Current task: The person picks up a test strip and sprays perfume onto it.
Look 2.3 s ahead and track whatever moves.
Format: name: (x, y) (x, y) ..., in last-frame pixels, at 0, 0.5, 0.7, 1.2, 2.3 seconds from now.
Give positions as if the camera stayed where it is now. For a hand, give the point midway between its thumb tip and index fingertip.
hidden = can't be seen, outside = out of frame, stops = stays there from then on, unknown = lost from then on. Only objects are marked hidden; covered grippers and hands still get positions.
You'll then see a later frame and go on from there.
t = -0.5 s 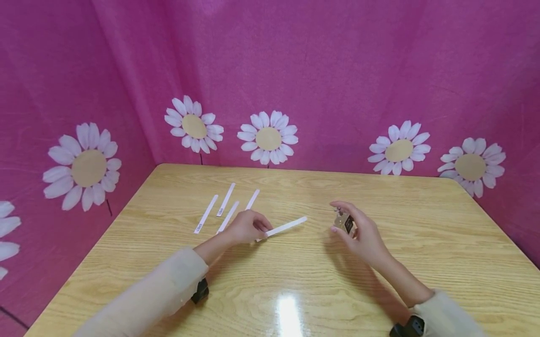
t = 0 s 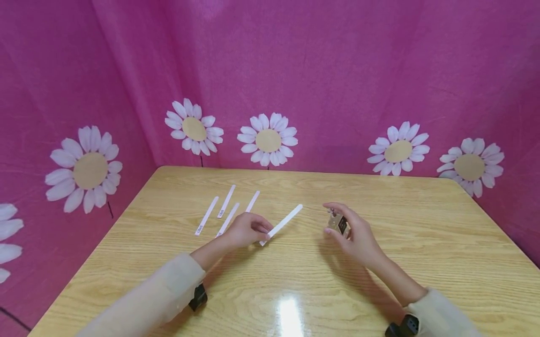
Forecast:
white paper test strip: (282, 225) (284, 223) (285, 221) (286, 220) (271, 220)
small glass perfume bottle: (338, 224) (330, 222) (327, 221) (326, 221) (332, 219)
right hand: (326, 215) (318, 214) (314, 214) (314, 214) (323, 212)

